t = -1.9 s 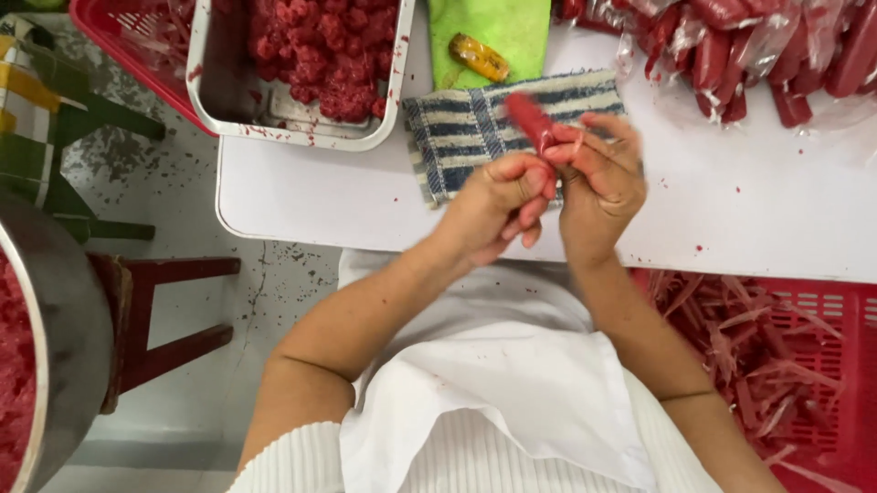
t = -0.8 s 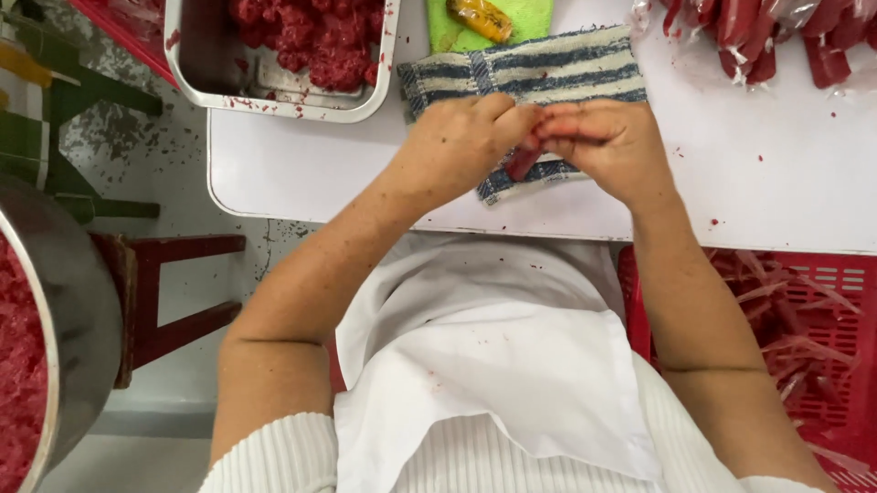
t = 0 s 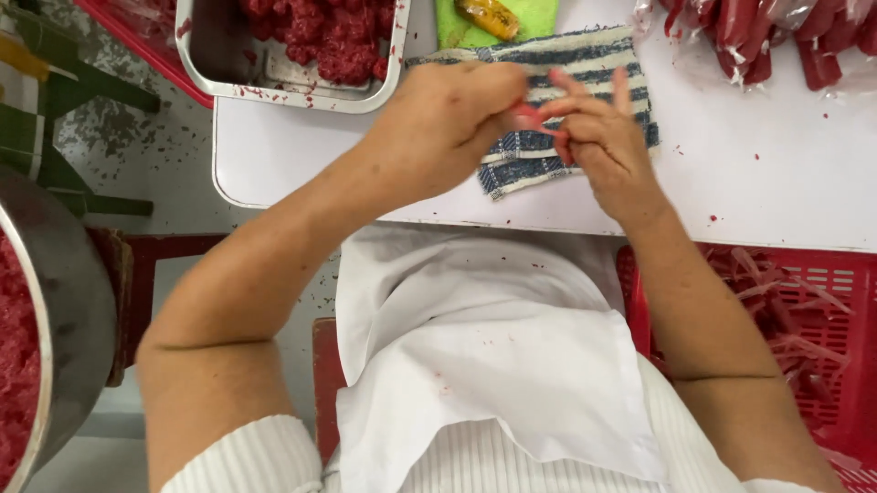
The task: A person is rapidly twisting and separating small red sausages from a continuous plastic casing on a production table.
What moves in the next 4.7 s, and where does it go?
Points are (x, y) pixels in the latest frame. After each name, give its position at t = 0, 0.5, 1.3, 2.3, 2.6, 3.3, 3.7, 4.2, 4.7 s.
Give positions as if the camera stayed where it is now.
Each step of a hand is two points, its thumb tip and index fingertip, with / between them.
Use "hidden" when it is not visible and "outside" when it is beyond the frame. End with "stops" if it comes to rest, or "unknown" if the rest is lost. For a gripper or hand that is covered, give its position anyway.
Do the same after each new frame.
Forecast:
red sausage in plastic casing: (562, 144) (524, 155) (503, 125) (525, 155) (523, 139) (519, 148) (526, 183) hidden hidden
left hand: (522, 102)/(492, 113) (473, 199)/(485, 221) (535, 166)/(543, 176) (545, 157)/(521, 134) (530, 156)/(511, 129) (527, 154)/(543, 95) (550, 161)/(544, 156) (609, 173)/(642, 136) (484, 147)/(497, 133)
right hand: (569, 134)/(564, 167) (473, 200)/(482, 199) (549, 133)/(547, 133) (545, 151)/(527, 139) (520, 145)/(565, 90) (516, 147)/(516, 135) (532, 175)/(526, 197) (811, 121)/(782, 137) unknown

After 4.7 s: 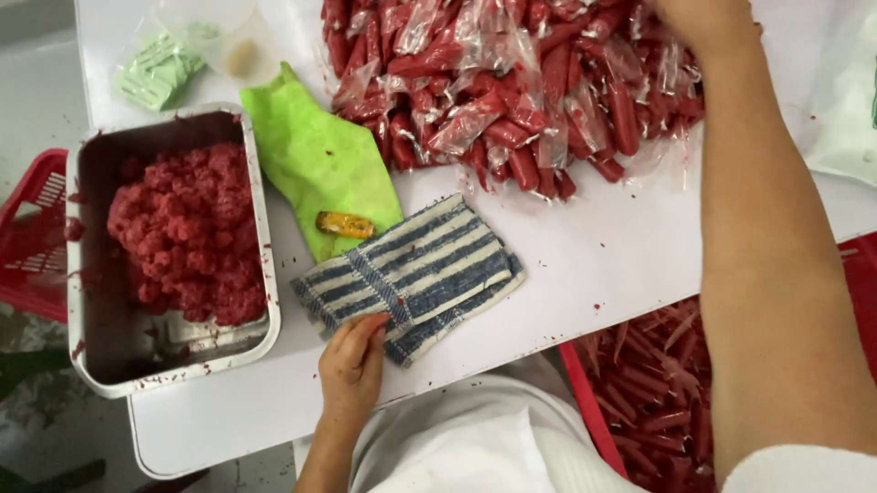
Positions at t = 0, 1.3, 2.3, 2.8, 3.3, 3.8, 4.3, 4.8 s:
red sausage in plastic casing: hidden (388, 362) (315, 448) outside (286, 463) (366, 357) (443, 344) (432, 336)
left hand: (381, 330)/(387, 314) (403, 368)/(412, 365) (346, 479)/(330, 463) outside (281, 400)/(303, 416) (338, 339)/(361, 322) (419, 307)/(418, 299) (418, 316)/(426, 320)

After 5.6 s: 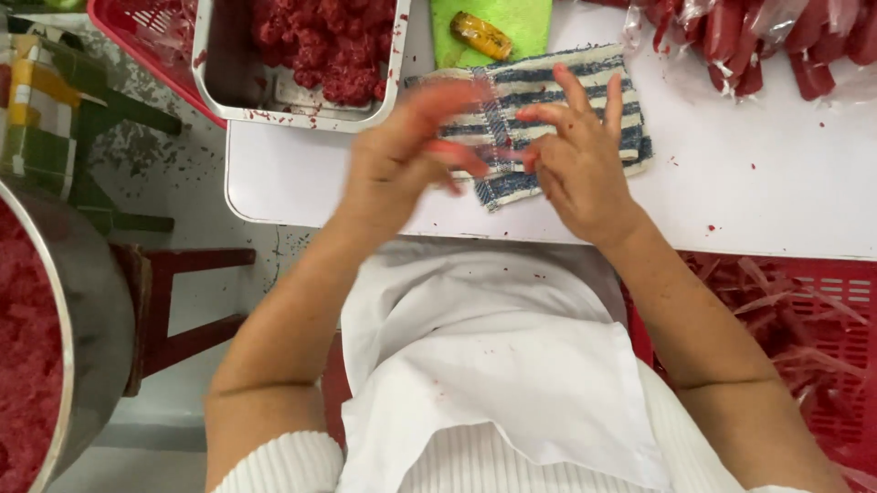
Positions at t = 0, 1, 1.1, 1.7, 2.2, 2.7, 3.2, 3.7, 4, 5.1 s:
red sausage in plastic casing: (532, 162) (484, 145) (485, 132) (496, 157) (539, 171) (528, 158) (559, 146) (571, 142) (571, 143) (542, 177)
small yellow tool: (481, 36) (481, 36) (481, 36) (481, 36) (481, 36) (481, 36) (481, 36) (510, 112) (510, 148) (446, 119)
left hand: (459, 140)/(462, 120) (528, 171)/(530, 189) (532, 168)/(534, 168) (460, 157)/(456, 154) (537, 133)/(550, 64) (545, 174)/(542, 139) (484, 111)/(493, 93) (468, 119)/(496, 92) (474, 155)/(504, 132) (552, 190)/(524, 198)
right hand: (529, 157)/(526, 172) (535, 143)/(531, 140) (534, 134)/(532, 131) (540, 139)/(539, 134) (557, 144)/(557, 147) (553, 140)/(557, 132) (606, 119)/(607, 120) (616, 124)/(618, 125) (617, 125)/(619, 127) (552, 173)/(552, 140)

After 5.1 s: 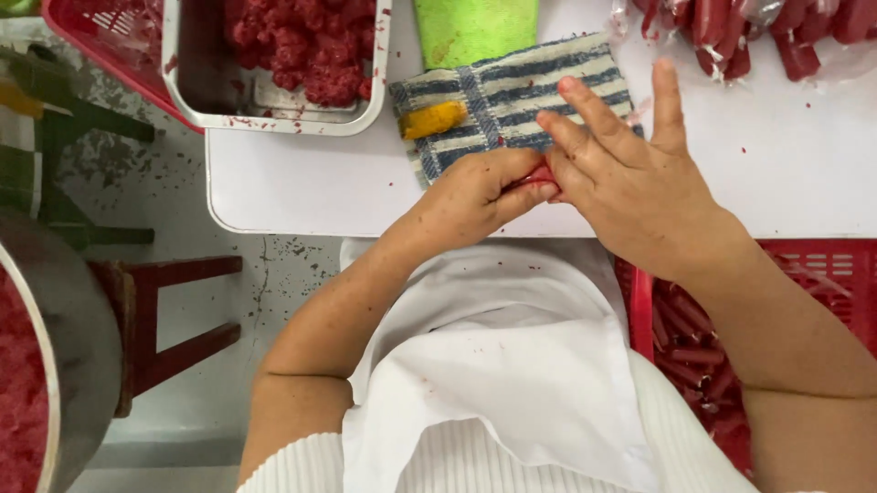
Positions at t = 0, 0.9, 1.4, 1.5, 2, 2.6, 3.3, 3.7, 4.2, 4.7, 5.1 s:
red sausage in plastic casing: (536, 175) (390, 226) (301, 263) (298, 266) (402, 258) (537, 170) (548, 148) (545, 268) (523, 89) (523, 168) (539, 156)
left hand: (547, 188)/(520, 198) (412, 249)/(387, 249) (310, 257)/(311, 272) (304, 267)/(319, 270) (434, 213)/(440, 220) (578, 71)/(588, 92) (513, 191)/(529, 223) (536, 214)/(542, 221) (541, 139)/(545, 154) (553, 192)/(544, 172) (556, 184)/(538, 160)
right hand: (546, 171)/(545, 136) (433, 158)/(472, 164) (491, 104)/(515, 132) (433, 29)/(453, 41) (429, 183)/(428, 213) (597, 133)/(583, 151) (509, 200)/(515, 201) (586, 249)/(583, 247) (541, 121)/(544, 117) (559, 156)/(544, 176) (539, 160)/(544, 146)

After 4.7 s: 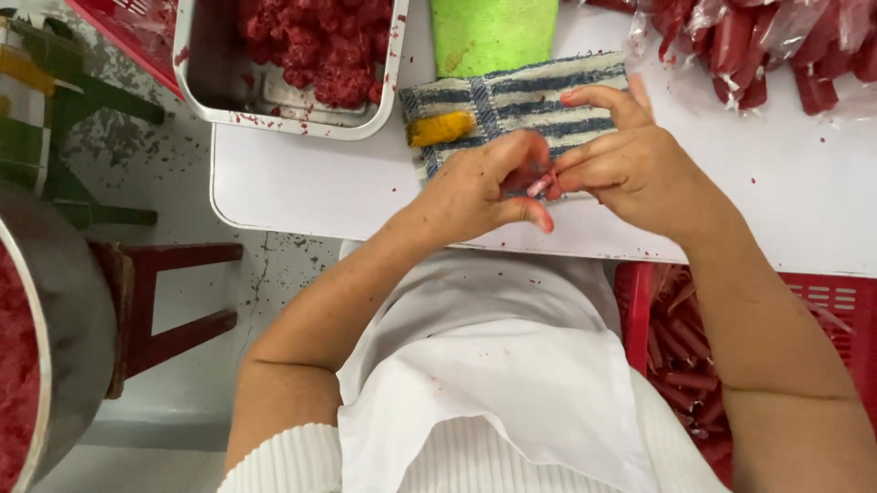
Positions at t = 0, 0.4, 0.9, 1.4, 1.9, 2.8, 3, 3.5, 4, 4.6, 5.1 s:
red sausage in plastic casing: (528, 182) (546, 170) (535, 191) hidden hidden hidden hidden hidden hidden hidden hidden
red sausage in plastic casing: hidden hidden hidden hidden hidden (570, 198) (571, 208) (566, 176) (532, 191) (534, 192) (522, 164)
left hand: (556, 209)/(549, 188) (560, 200)/(544, 174) (551, 192)/(552, 186) (595, 186)/(626, 172) (559, 179)/(572, 175) (614, 131)/(639, 148) (626, 130)/(629, 142) (644, 123)/(630, 135) (563, 241)/(567, 134) (574, 131)/(578, 136) (491, 205)/(508, 235)
right hand: (566, 172)/(549, 192) (545, 173)/(551, 159) (527, 194)/(533, 150) (713, 365)/(733, 314) outside (600, 178)/(571, 157) (582, 189)/(572, 208) (574, 165)/(581, 168) (569, 170)/(554, 183) (545, 184)/(536, 199) (487, 220)/(497, 212)

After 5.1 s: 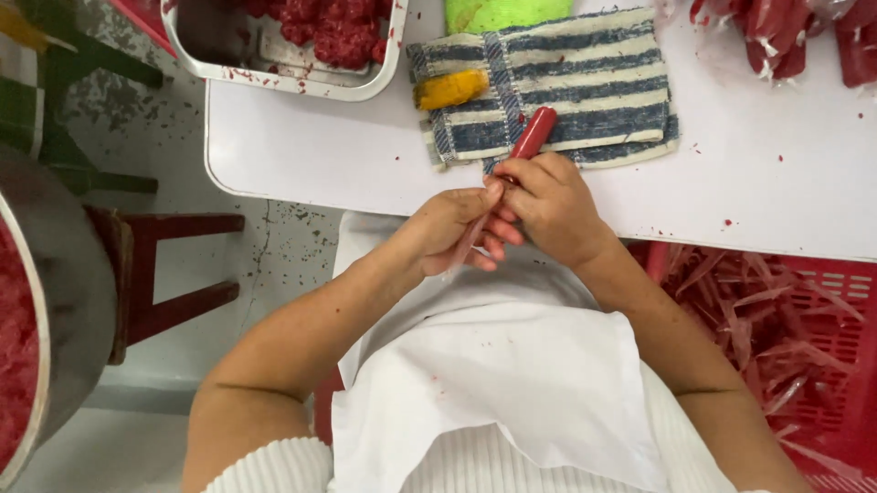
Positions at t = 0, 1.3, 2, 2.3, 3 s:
red sausage in plastic casing: (530, 140) (503, 201) (426, 211) (395, 192) (373, 233)
left hand: (496, 182)/(513, 215) (513, 209)/(485, 218) (449, 223)/(413, 228) (379, 202)/(393, 210) (390, 181)/(405, 207)
right hand: (491, 199)/(502, 191) (508, 206)/(526, 178) (454, 163)/(487, 173) (405, 164)/(439, 169) (383, 176)/(347, 152)

